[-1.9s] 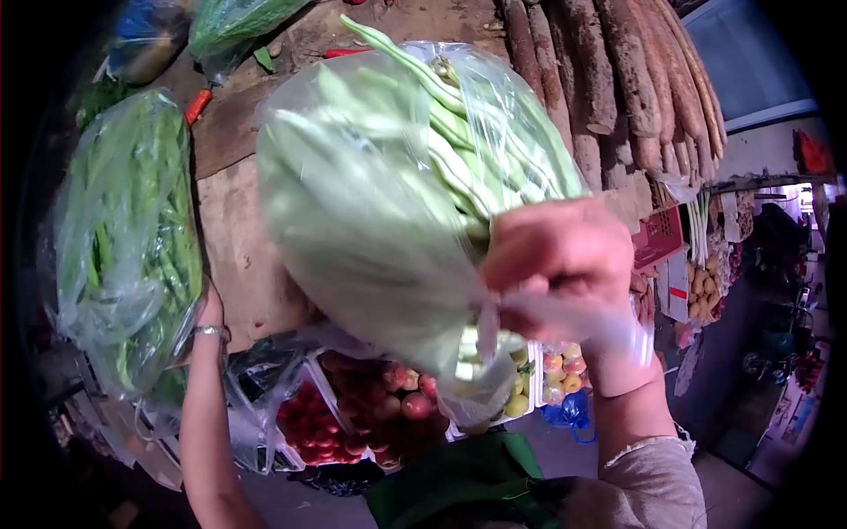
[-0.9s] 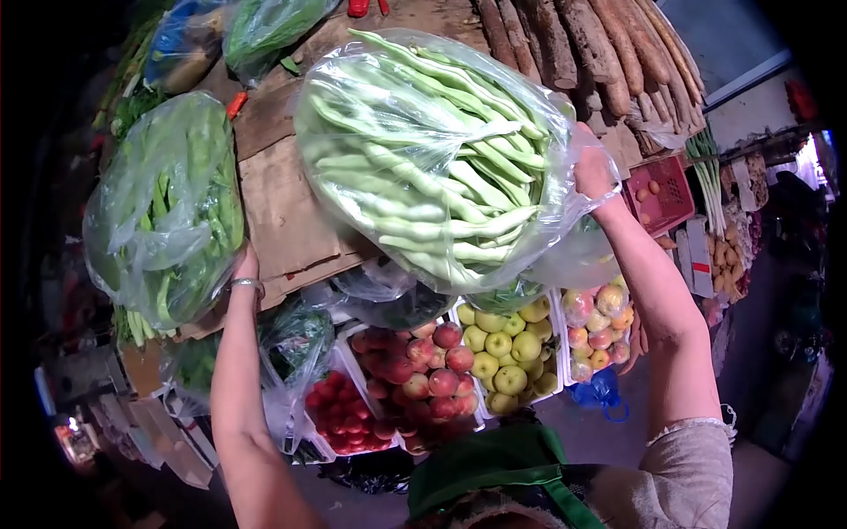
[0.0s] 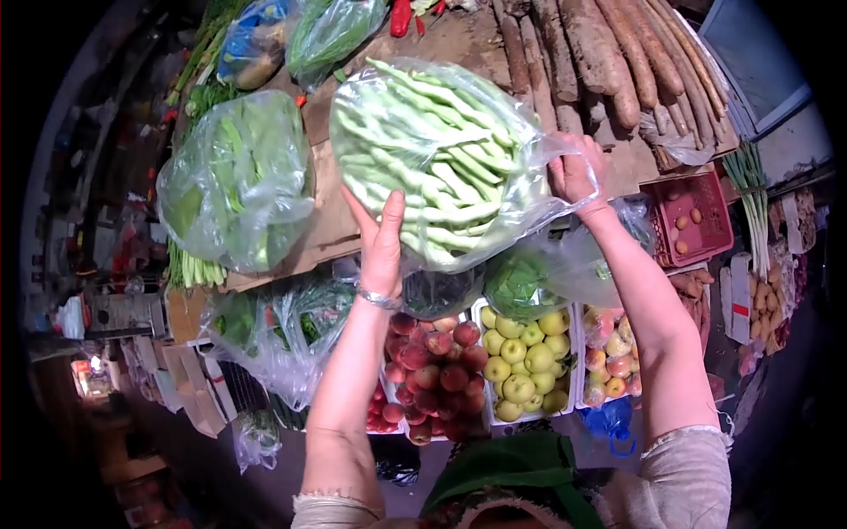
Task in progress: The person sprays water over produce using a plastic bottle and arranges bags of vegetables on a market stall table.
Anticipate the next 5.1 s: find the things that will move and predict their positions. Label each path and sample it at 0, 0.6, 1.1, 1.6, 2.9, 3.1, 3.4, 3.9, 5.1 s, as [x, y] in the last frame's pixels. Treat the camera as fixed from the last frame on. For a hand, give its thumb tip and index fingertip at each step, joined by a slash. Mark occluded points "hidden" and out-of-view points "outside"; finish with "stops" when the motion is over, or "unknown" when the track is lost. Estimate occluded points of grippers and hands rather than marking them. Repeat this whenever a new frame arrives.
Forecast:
clear bag of pale green beans: [434, 159] [479, 105] [479, 104] [460, 111] stops
clear bag of flat green beans: [251, 179] [251, 179] [251, 179] [279, 183] [335, 164] [334, 167] [334, 167] [335, 166] [365, 145]
flat green bean pod: hidden hidden hidden hidden [323, 108] [323, 108] [338, 112] [309, 147] hidden
left hand: [388, 190]/[354, 170] [417, 65]/[402, 57] [412, 79]/[390, 75] [371, 185]/[345, 141] [291, 196]/[285, 194] [284, 166]/[264, 147] [324, 144]/[317, 139] [330, 167]/[319, 169] [364, 162]/[324, 114]

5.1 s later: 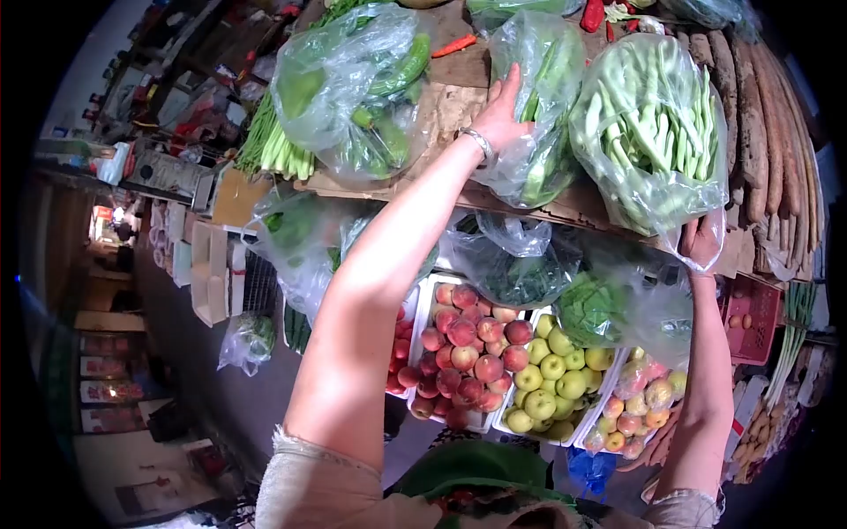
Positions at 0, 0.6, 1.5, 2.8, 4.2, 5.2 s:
clear bag of pale green beans: [648, 132] [648, 132] [648, 132] [648, 132] [550, 117] [538, 106]
clear bag of flat green beans: [536, 112] [526, 109] [529, 111] [449, 110] [432, 97] [425, 87]
left hand: [533, 128]/[511, 63] [358, 143]/[350, 130] [538, 119]/[486, 63] [430, 121]/[404, 92] [432, 119]/[410, 91] [422, 120]/[404, 94]
right hand: [695, 210]/[701, 199] [694, 210]/[699, 197] [693, 215]/[703, 205] [696, 215]/[705, 198] [622, 146]/[622, 110] [689, 166]/[692, 153]

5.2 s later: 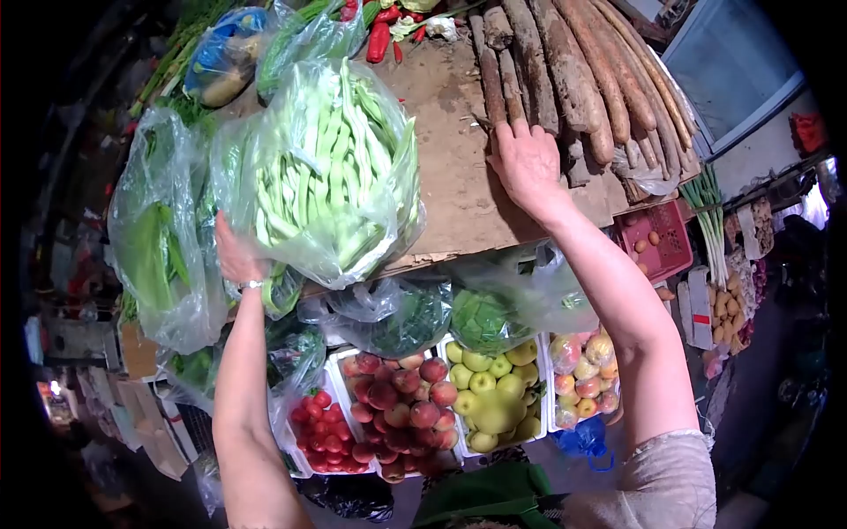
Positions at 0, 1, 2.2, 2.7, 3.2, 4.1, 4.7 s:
clear bag of flat green beans: [241, 192] [244, 191] [242, 183] [238, 182] [238, 184] [241, 187] [252, 214]
thin brown yam: [491, 82] [488, 123] [487, 85] [494, 97] [499, 99] [490, 82] [490, 82]
right hand: [506, 152]/[504, 138] [493, 177]/[495, 164] [499, 142]/[502, 126] [510, 166]/[502, 144] [523, 171]/[518, 149] [489, 193]/[488, 172] [483, 190]/[485, 176]

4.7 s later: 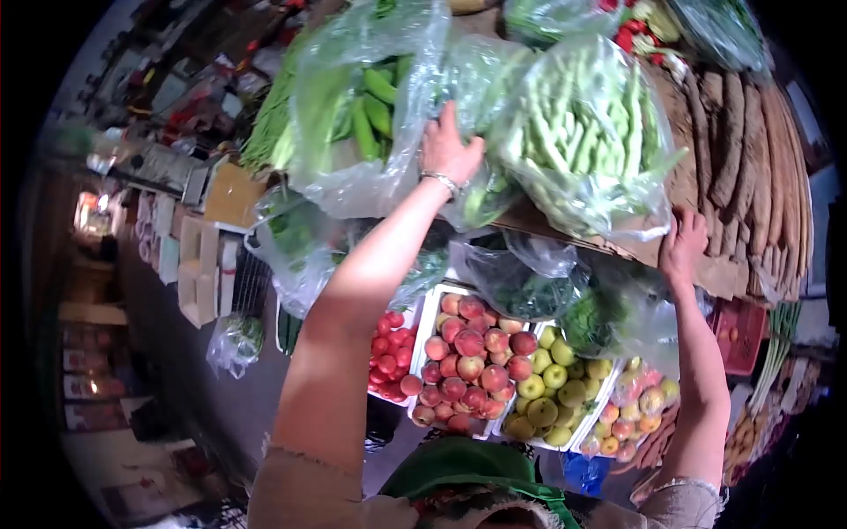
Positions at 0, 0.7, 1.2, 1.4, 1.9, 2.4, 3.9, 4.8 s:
clear bag of green peppers: [364, 112] [364, 112] [377, 93] [357, 113] [304, 417] [384, 491] outside outside
left hand: [475, 141]/[444, 102] [375, 116]/[306, 67] [314, 33]/[319, 31] [276, 20]/[279, 19] [199, 393]/[199, 379] [323, 510]/[317, 496] outside outside
right hand: [674, 220]/[679, 210] [673, 218]/[681, 208] [676, 218]/[685, 209] [676, 220]/[684, 209] [669, 214]/[679, 202] [617, 393]/[621, 378] outside outside

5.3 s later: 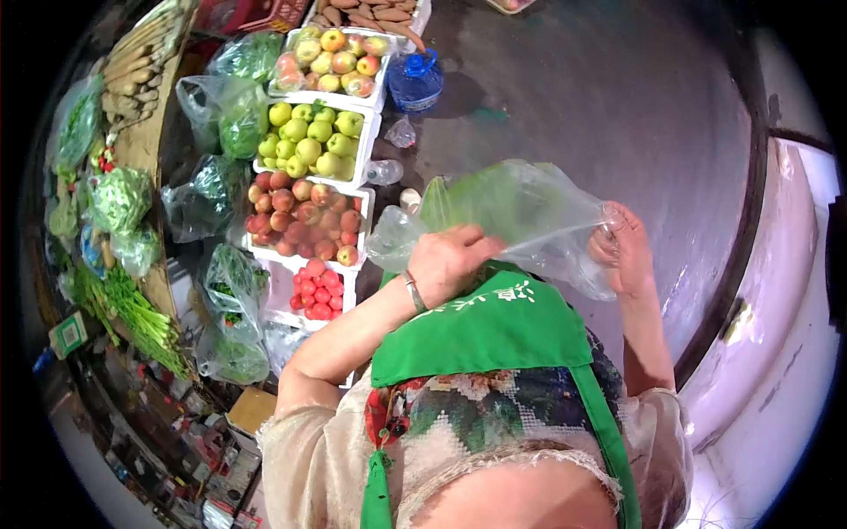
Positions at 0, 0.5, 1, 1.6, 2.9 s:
clear bag of green peppers: [503, 222] [534, 204] [521, 198] [508, 139] [496, 147]
left hand: [479, 264]/[494, 251] [430, 222]/[448, 214] [437, 225]/[452, 220] [456, 173]/[464, 171] [462, 133]/[445, 109]
right hand: [610, 209]/[602, 211] [643, 208]/[644, 222] [617, 212]/[608, 206] [580, 142]/[573, 137] [483, 152]/[494, 157]

